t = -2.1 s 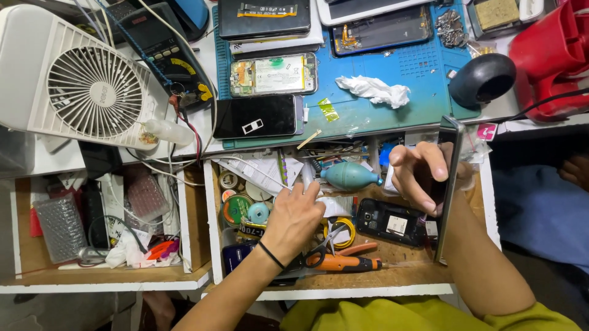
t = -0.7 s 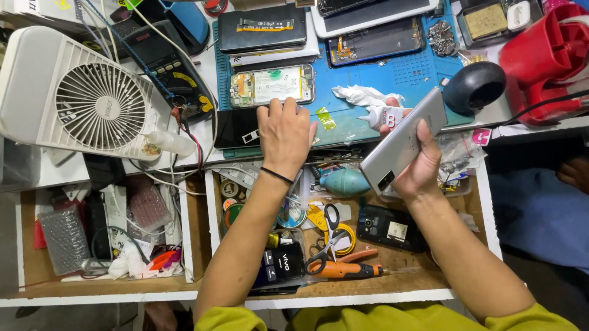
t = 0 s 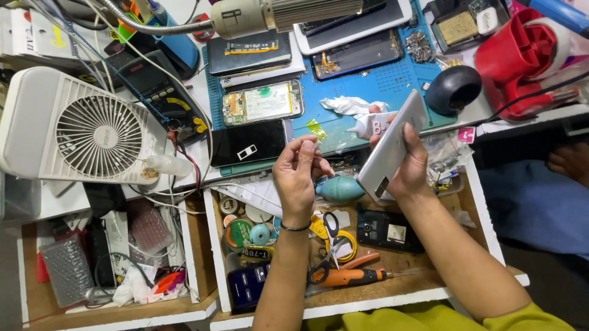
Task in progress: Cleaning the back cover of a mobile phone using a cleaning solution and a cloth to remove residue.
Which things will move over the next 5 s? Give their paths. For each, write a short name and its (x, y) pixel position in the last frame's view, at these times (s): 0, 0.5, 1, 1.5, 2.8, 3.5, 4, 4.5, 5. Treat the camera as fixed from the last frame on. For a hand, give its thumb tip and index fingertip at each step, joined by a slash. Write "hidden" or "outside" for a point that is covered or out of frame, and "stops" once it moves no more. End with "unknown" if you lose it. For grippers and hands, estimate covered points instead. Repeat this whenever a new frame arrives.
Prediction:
silver Samsung phone: (393, 144) (382, 154) (375, 160) (374, 160) (372, 161) (371, 168) stops
white B-7000 glue tube: (374, 126) (365, 134) (357, 140) (355, 141) (350, 149) (344, 157) stops
small white glue cap: (313, 142) (317, 147) (316, 146) (317, 145) (329, 155) hidden hidden hidden hidden
left hand: (309, 144)/(315, 138) (318, 149)/(312, 140) (318, 149)/(310, 142) (318, 150)/(311, 142) (328, 153)/(332, 174) (327, 154)/(329, 182) (330, 151)/(333, 179) (338, 161)/(343, 183) (331, 157)/(334, 181)
right hand: (410, 123)/(394, 117) (398, 132)/(387, 126) (388, 137)/(377, 130) (387, 137)/(376, 131) (381, 148)/(366, 140) (368, 156)/(360, 143) (376, 153)/(372, 141) stops

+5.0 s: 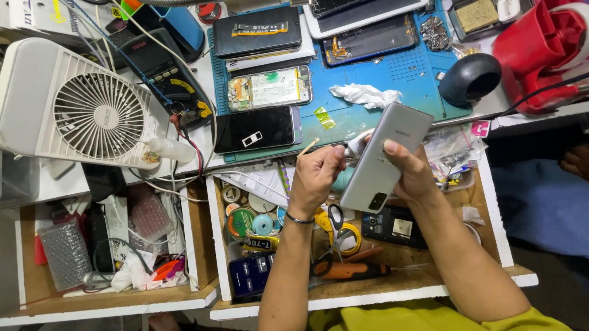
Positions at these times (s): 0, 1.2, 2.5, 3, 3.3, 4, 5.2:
silver Samsung phone: (387, 158) (396, 158) (429, 143) (434, 143) (433, 143) (435, 141) (438, 140)
white B-7000 glue tube: (359, 144) (282, 213) stops
small translucent solution bottle: (171, 149) (171, 149) (344, 134) (360, 138) (359, 138) (313, 141) (194, 134)
left hand: (342, 147)/(344, 172) (188, 175)/(189, 187) (365, 151)/(333, 150) (379, 156)/(352, 146) (374, 159)/(348, 149) (335, 162)/(321, 142) (375, 113)/(392, 101)
right hand: (387, 144)/(381, 129) (403, 141)/(384, 139) (452, 127)/(436, 116) (456, 129)/(440, 116) (456, 128)/(440, 115) (457, 124)/(439, 113) (462, 125)/(444, 114)

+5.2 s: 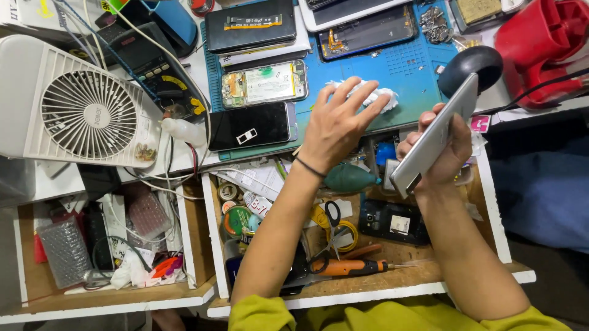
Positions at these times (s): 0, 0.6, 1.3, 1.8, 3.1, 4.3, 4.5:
silver Samsung phone: (434, 135) (414, 128) (409, 131) (392, 142) (382, 155) (374, 165) (372, 167)
crumpled white tissue: (368, 96) (310, 119) (355, 183) (356, 191) (355, 169) (349, 146) (340, 124)
left hand: (370, 108)/(387, 95) (301, 91)/(302, 89) (370, 188)/(363, 177) (363, 188)/(350, 188) (355, 168)/(348, 165) (354, 143)/(336, 106) (344, 121)/(346, 113)
right hand: (459, 120)/(441, 109) (435, 114)/(425, 98) (412, 112)/(414, 103) (385, 127)/(393, 110) (375, 139)/(381, 101) (361, 154)/(374, 100) (359, 159)/(372, 104)

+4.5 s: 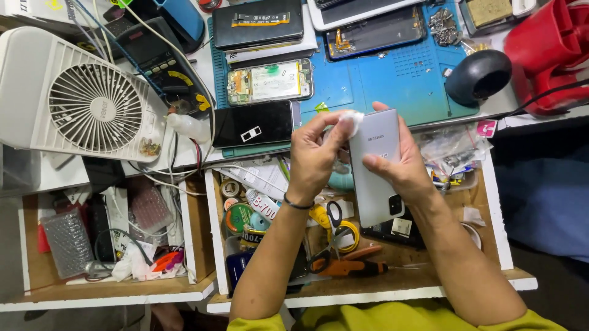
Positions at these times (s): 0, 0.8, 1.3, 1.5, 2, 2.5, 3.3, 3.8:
silver Samsung phone: (377, 168) (377, 171) (372, 172) (368, 173) (388, 154) (400, 148) (381, 161) (403, 144)
crumpled white tissue: (348, 124) (354, 142) (345, 140) (337, 117) (354, 164) (354, 186) (352, 145) (361, 175)
left hand: (351, 122)/(354, 114) (358, 139)/(354, 112) (352, 138)/(342, 112) (341, 115)/(341, 113) (360, 159)/(352, 167) (366, 181)/(357, 185) (362, 142)/(352, 148) (368, 176)/(355, 185)
right hand: (365, 160)/(380, 105) (365, 160)/(375, 107) (362, 158)/(368, 106) (360, 161)/(369, 111) (382, 141)/(407, 95) (392, 136)/(427, 88) (372, 151)/(393, 106) (399, 134)/(421, 99)

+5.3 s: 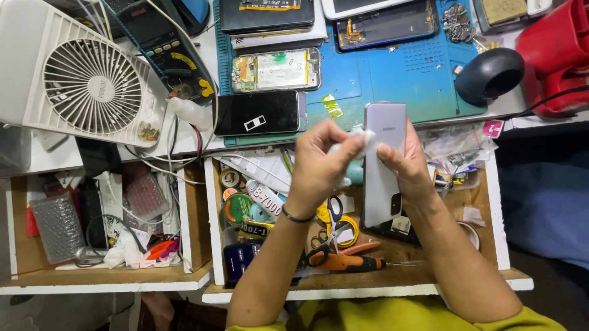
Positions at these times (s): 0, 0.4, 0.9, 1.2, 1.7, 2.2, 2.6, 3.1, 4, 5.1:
silver Samsung phone: (385, 165) (405, 144) (433, 130) (430, 127) (436, 126) (439, 126) (439, 126) (432, 127) (434, 125) (426, 130)
small translucent solution bottle: (190, 113) (190, 113) (190, 113) (185, 110) (273, 109) (350, 126) (348, 128) (172, 134) stops
crumpled white tissue: (359, 141) (334, 198) (388, 92) (364, 98) (364, 98) (364, 98) (364, 98) (364, 98) (364, 98) (374, 172)
left hand: (365, 138)/(356, 143) (341, 199)/(336, 200) (390, 82)/(372, 49) (192, 105)/(145, 113) (286, 113)/(270, 88) (349, 141)/(337, 127) (344, 144)/(331, 131) (186, 130)/(162, 127) (289, 154)/(275, 134) (384, 178)/(382, 162)
right hand: (380, 142)/(382, 120) (407, 125)/(417, 107) (446, 112)/(453, 91) (444, 110)/(450, 92) (457, 105)/(455, 96) (458, 104)/(458, 96) (457, 105)/(458, 96) (447, 111)/(452, 91) (446, 108)/(465, 88) (433, 118)/(449, 87)

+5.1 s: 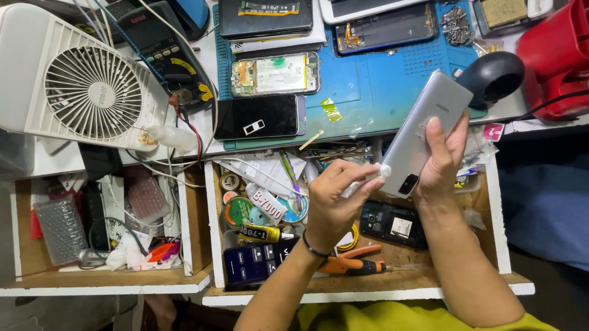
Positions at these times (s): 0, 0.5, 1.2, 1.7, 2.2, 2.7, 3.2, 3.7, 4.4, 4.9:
silver Samsung phone: (425, 134) (417, 139) (395, 152) (382, 159) (378, 168) (388, 173) (381, 184) (372, 193) (376, 185) (375, 179)
crumpled white tissue: (373, 177) (368, 174) (367, 156) (357, 153) (345, 128) (318, 167) (321, 171) (324, 164) (315, 167) (320, 156)
left hand: (382, 183)/(380, 167) (374, 178)/(367, 174) (376, 161)/(367, 164) (366, 159)/(357, 158) (350, 135)/(349, 126) (355, 152)/(362, 141) (339, 166)/(349, 153) (356, 152)/(358, 143) (336, 167)/(331, 166) (334, 159)/(334, 146)
right hand: (432, 122)/(448, 91) (421, 130)/(447, 92) (397, 138)/(409, 104) (380, 146)/(395, 105) (370, 159)/(381, 111) (379, 168)/(380, 120) (371, 184)/(361, 139) (361, 190)/(349, 157) (365, 180)/(359, 150) (369, 177)/(372, 142)

